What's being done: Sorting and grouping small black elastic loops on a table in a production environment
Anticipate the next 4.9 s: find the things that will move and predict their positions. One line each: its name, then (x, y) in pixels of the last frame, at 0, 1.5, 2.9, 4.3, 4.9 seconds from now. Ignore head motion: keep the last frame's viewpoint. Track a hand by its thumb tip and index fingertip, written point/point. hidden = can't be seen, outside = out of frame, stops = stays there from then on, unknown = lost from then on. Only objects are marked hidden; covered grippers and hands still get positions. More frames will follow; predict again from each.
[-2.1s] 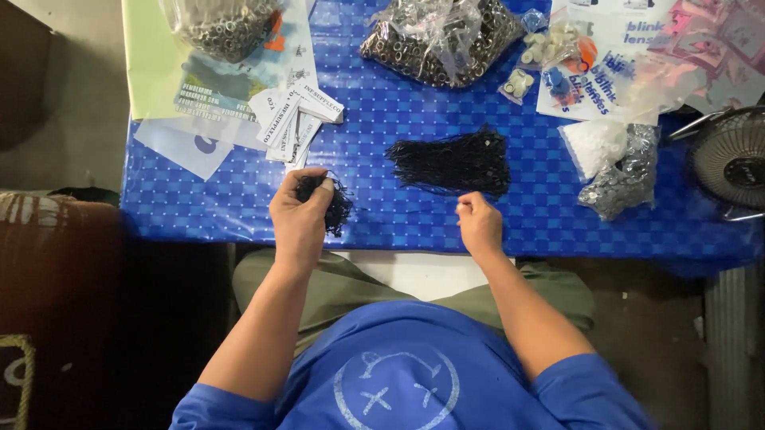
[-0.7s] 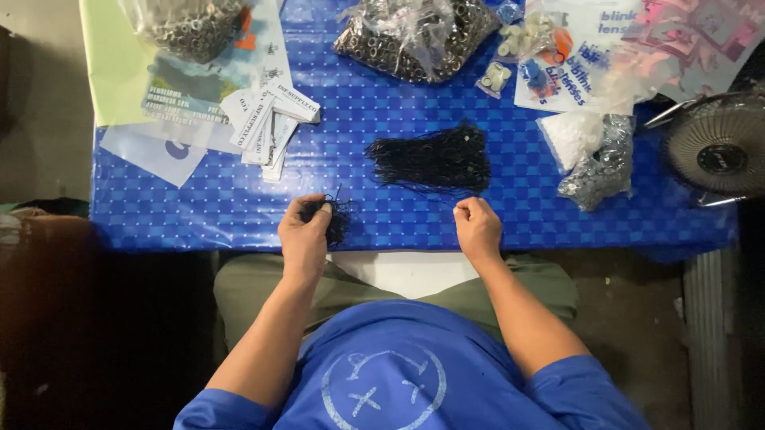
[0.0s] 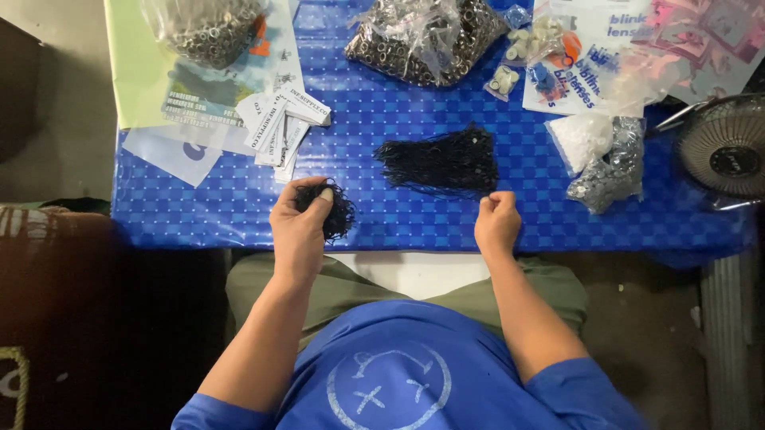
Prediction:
tangled clump of black elastic loops: (329, 210) (357, 210) (363, 214) (335, 206) (346, 215)
single black elastic loop: hidden (398, 206) (425, 183) (356, 171) (422, 205)
left hand: (336, 194)/(331, 181) (357, 188)/(353, 175) (371, 200)/(370, 201) (336, 192)/(335, 181) (371, 230)/(370, 210)
right hand: (486, 200)/(491, 200) (421, 208)/(415, 206) (480, 168)/(476, 160) (383, 169)/(377, 166) (477, 215)/(476, 210)

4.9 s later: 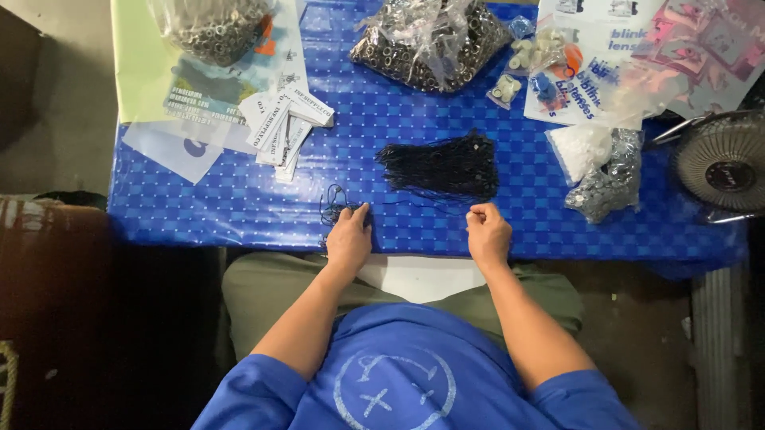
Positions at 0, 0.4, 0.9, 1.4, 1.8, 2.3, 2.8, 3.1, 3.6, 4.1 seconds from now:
tangled clump of black elastic loops: (342, 213) (347, 213) (349, 212) (353, 209) (350, 208) (347, 216) (349, 204) (361, 212) (358, 214) (356, 216)
single black elastic loop: (418, 205) (431, 204) (432, 200) (434, 203) (426, 194) hidden hidden hidden hidden hidden
single black elastic loop: hidden hidden hidden hidden hidden hidden hidden hidden (389, 191) (386, 223)
left hand: (367, 229)/(366, 208) (372, 226)/(385, 202) (376, 218)/(385, 189) (383, 221)/(400, 201) (386, 216)/(389, 190) (349, 199)/(347, 182) (343, 195)/(333, 170) (353, 203)/(349, 181) (360, 203)/(360, 187) (366, 202)/(353, 199)
right hand: (472, 217)/(471, 213) (479, 215)/(479, 213) (480, 211)/(485, 213) (455, 230)/(459, 217) (450, 228)/(462, 202) (381, 222)/(374, 207) (397, 199)/(388, 202) (393, 197)/(388, 190) (412, 195)/(407, 194) (400, 215)/(397, 208)

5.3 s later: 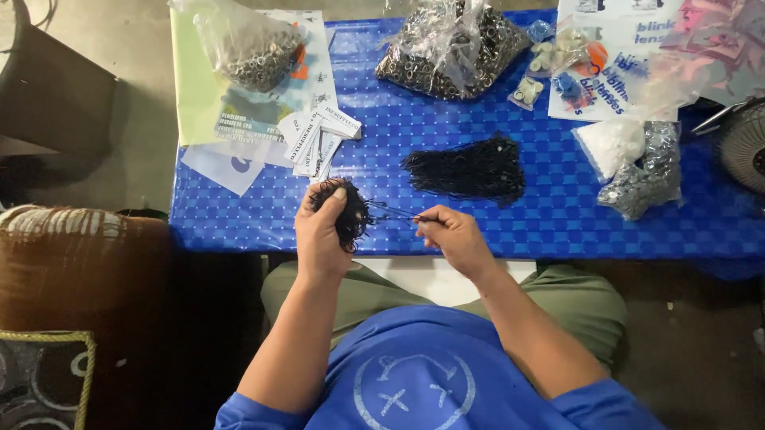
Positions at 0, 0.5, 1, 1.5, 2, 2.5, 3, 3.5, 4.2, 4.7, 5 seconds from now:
tangled clump of black elastic loops: (345, 211) (339, 220) (342, 220) (350, 222) (355, 224) (360, 227) (357, 229) stops
single black elastic loop: (393, 214) (409, 208) (451, 223) (416, 195) (450, 204) (461, 207) stops
left hand: (345, 190)/(337, 188) (340, 203)/(338, 195) (345, 204)/(342, 197) (350, 206)/(348, 199) (358, 210)/(357, 203) (362, 213)/(361, 206) (361, 217)/(361, 210) stops
right hand: (423, 223)/(417, 219) (462, 206)/(459, 213) (488, 218)/(487, 217) (412, 189)/(408, 189) (486, 215)/(483, 210) (505, 221)/(507, 211) (483, 231)/(493, 213) (481, 228)/(498, 206) (509, 228)/(516, 217) (496, 231)/(504, 217) (488, 228)/(505, 208)

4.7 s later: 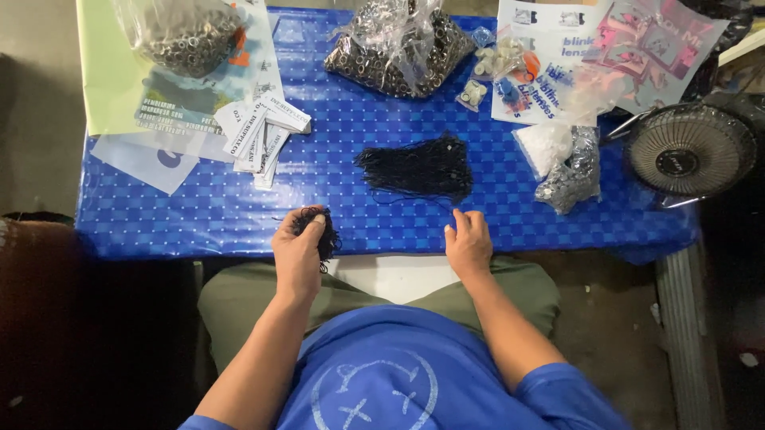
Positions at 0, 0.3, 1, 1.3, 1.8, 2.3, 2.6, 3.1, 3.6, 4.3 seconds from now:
tangled clump of black elastic loops: (317, 232) (316, 232) (319, 234) (320, 236) (316, 234) (328, 232) (334, 231) (374, 207) (365, 179) (314, 213)
single black elastic loop: hidden hidden hidden hidden hidden hidden hidden hidden (376, 206) (395, 201)
left hand: (322, 218)/(321, 211) (323, 218)/(322, 211) (326, 220)/(326, 212) (326, 221)/(325, 212) (322, 220)/(321, 211) (334, 219)/(333, 211) (341, 215)/(341, 207) (381, 177)/(384, 162) (366, 146)/(369, 128) (321, 196)/(320, 179)
right hand: (450, 226)/(457, 212) (443, 223)/(458, 204) (444, 226)/(453, 210) (414, 238)/(415, 218) (392, 228)/(398, 198) (415, 236)/(432, 209) (415, 239)/(431, 210) (394, 210)/(368, 201) (391, 210)/(381, 213) (437, 214)/(432, 217)

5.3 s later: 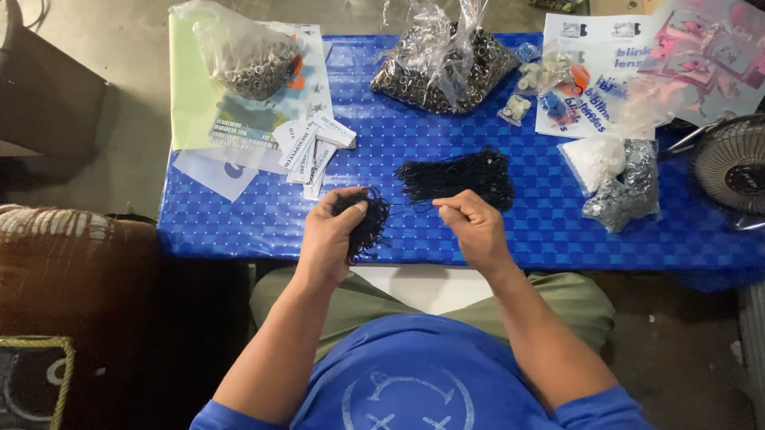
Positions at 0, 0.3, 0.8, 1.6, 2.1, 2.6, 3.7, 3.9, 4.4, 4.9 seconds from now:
tangled clump of black elastic loops: (365, 222) (355, 221) (352, 224) (337, 235) (344, 237) (343, 242) (377, 228) (388, 209) (395, 236) (407, 228)
single black elastic loop: (421, 207) (416, 205) (449, 213) (424, 206) (444, 225) (449, 212) hidden hidden hidden hidden
left hand: (371, 207)/(369, 192) (357, 205)/(355, 190) (350, 206)/(347, 195) (338, 220)/(334, 210) (343, 223)/(339, 214) (345, 230)/(342, 221) (379, 210)/(380, 198) (390, 199)/(385, 184) (394, 237)/(385, 220) (410, 229)/(401, 206)
right hand: (439, 208)/(434, 205) (458, 211)/(453, 210) (484, 221)/(483, 219) (432, 194)/(428, 199) (481, 234)/(487, 217) (413, 246)/(418, 217) (425, 220)/(417, 207) (408, 217)/(401, 207) (441, 227)/(438, 230) (451, 214)/(450, 218)

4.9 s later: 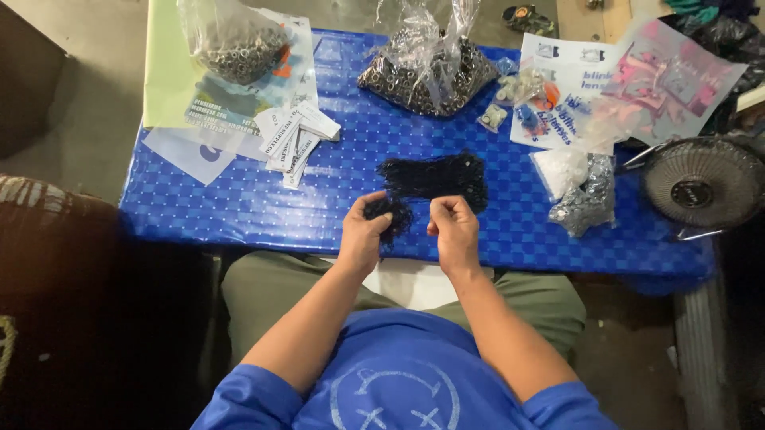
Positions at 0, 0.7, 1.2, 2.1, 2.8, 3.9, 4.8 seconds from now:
tangled clump of black elastic loops: (390, 217) (379, 209) (356, 203) (345, 217) (345, 230) (342, 220) (341, 219)
single black elastic loop: hidden hidden hidden (397, 213) (424, 225) (420, 207) (422, 210)
left hand: (393, 218)/(384, 196) (382, 206)/(376, 185) (359, 200)/(351, 179) (356, 229)/(350, 226) (369, 229)/(364, 229) (353, 231)/(344, 224) (352, 231)/(345, 220)
right hand: (433, 206)/(432, 209) (434, 203)/(426, 197) (413, 205)/(411, 203) (438, 202)/(436, 202) (469, 226)/(467, 228) (392, 234)/(396, 206) (443, 241)/(452, 219)

